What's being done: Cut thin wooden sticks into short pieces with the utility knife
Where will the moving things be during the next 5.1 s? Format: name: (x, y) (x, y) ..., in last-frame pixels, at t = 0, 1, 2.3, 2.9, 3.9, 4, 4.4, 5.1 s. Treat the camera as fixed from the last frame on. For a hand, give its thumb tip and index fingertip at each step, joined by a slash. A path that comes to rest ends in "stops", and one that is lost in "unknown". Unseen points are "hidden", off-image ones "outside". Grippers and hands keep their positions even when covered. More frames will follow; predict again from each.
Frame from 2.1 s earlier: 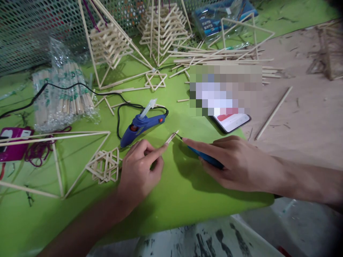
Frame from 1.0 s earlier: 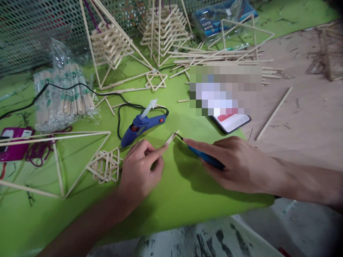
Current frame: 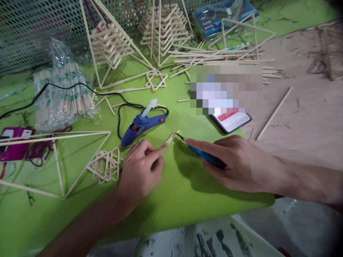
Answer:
blue utility knife: (203, 154) (203, 154) (204, 155) (205, 153) (206, 152) (207, 152) (209, 149) (200, 149)
short thin wooden stick: (169, 139) (169, 139) hidden (168, 141) (156, 134) stops
right hand: (209, 159)/(186, 139) (208, 159)/(186, 139) (209, 161)/(186, 140) (211, 158)/(187, 139) (214, 157)/(185, 140) (214, 157)/(185, 140) (217, 156)/(189, 139) (205, 153)/(182, 135)

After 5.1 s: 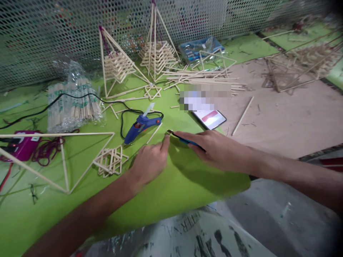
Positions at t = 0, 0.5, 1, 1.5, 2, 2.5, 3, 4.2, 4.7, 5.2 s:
right hand: (193, 145)/(175, 132) (193, 146)/(176, 131) (192, 146)/(175, 131) (197, 149)/(179, 133) (197, 149)/(178, 133) (202, 150)/(182, 135) (200, 148)/(178, 132) (199, 147)/(179, 133) (198, 147)/(178, 133) (197, 149)/(177, 133)

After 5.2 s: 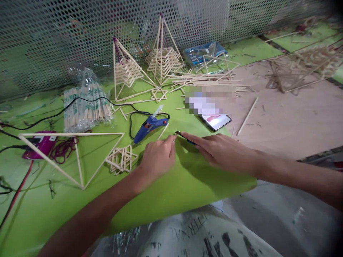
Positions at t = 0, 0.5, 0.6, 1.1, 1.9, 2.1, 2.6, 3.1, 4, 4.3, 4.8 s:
right hand: (203, 148)/(183, 133) (204, 149)/(187, 133) (206, 150)/(188, 134) (209, 151)/(186, 135) (205, 150)/(186, 133) (207, 152)/(188, 135) (207, 151)/(186, 134) (205, 148)/(184, 133) (204, 151)/(187, 135) (205, 150)/(185, 134) (202, 147)/(182, 132)

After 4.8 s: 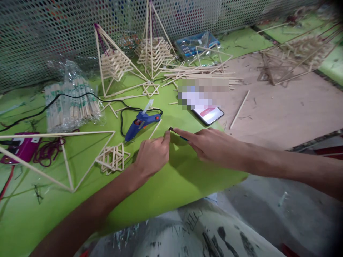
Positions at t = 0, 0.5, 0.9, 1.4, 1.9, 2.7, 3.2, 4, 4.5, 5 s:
right hand: (195, 142)/(175, 128) (193, 143)/(175, 127) (196, 145)/(180, 129) (201, 148)/(184, 132) (199, 145)/(177, 130) (201, 147)/(182, 131) (196, 145)/(175, 129) (201, 149)/(184, 133) (201, 147)/(180, 131) (202, 147)/(179, 131)

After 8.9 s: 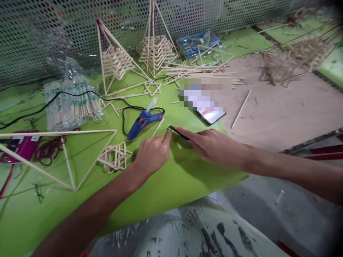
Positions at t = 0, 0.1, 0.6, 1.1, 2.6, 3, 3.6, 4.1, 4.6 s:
right hand: (195, 143)/(177, 127) (195, 143)/(178, 128) (197, 144)/(180, 128) (197, 145)/(180, 128) (200, 148)/(183, 131) (200, 148)/(184, 131) (200, 148)/(183, 131) (199, 148)/(182, 130) (196, 143)/(177, 127)

